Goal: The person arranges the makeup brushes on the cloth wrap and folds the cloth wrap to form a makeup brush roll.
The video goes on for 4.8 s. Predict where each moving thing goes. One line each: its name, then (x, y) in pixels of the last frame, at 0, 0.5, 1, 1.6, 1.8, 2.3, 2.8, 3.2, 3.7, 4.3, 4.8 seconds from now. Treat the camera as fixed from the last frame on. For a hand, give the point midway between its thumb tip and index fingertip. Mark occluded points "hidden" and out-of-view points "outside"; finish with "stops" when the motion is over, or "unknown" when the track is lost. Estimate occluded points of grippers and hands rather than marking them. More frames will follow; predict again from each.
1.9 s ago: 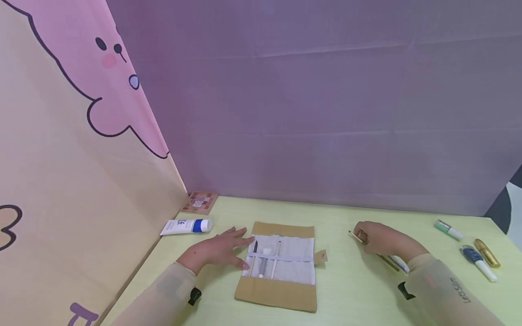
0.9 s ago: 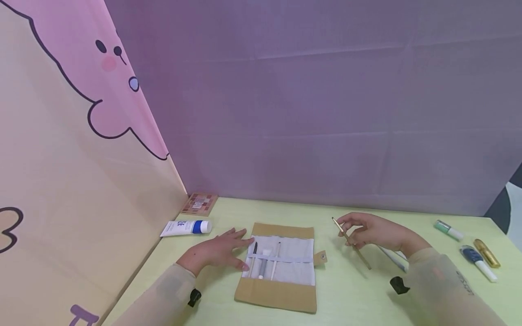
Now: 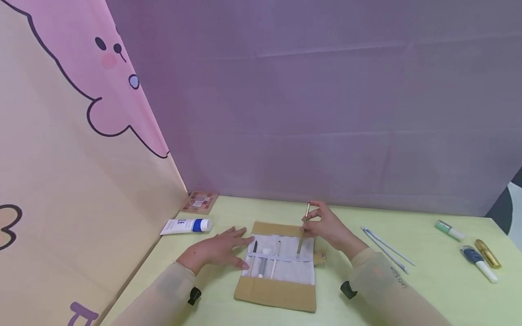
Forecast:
olive-gold makeup brush: (303, 228) (294, 232) (291, 242) (289, 253) (288, 255) (287, 263) stops
right hand: (297, 212) (290, 214) (285, 223) (280, 233) (280, 235) (279, 247) (288, 236) (331, 224) (363, 230) (369, 234) (364, 237)

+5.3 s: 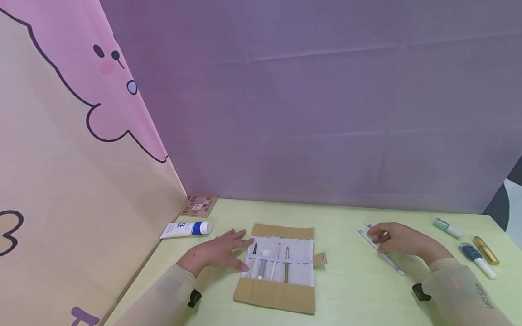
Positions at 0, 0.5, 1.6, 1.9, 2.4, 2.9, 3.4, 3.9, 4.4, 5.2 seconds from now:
light blue double-ended makeup brush: (380, 252) (380, 252) (380, 249) (375, 246) (349, 228) (322, 220) (306, 226) (303, 232) (301, 235) (298, 242)
right hand: (362, 240) (362, 241) (360, 238) (354, 234) (333, 215) (313, 206) (297, 214) (295, 219) (293, 222) (291, 226)

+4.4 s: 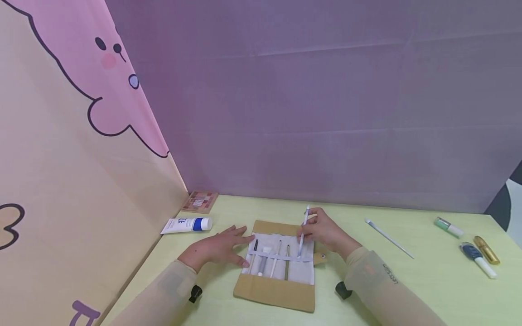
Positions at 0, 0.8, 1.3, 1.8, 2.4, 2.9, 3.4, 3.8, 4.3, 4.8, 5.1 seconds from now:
light blue double-ended makeup brush: (303, 233) (300, 239) (300, 243) (300, 247) (298, 254) (297, 258) (295, 262) stops
right hand: (294, 220) (292, 224) (293, 224) (293, 226) (292, 229) (291, 236) (289, 243) (289, 247) (290, 242) (324, 211) (346, 204)

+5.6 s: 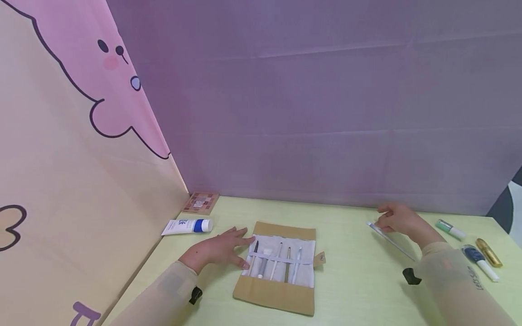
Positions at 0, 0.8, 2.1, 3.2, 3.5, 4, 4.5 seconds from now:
pale lavender makeup brush with white bristles: (391, 241) (392, 242) (389, 242) (340, 226) (320, 227) (312, 231) (309, 241)
right hand: (367, 215) (370, 231) (365, 230) (325, 212) (311, 211) (305, 213) (301, 225)

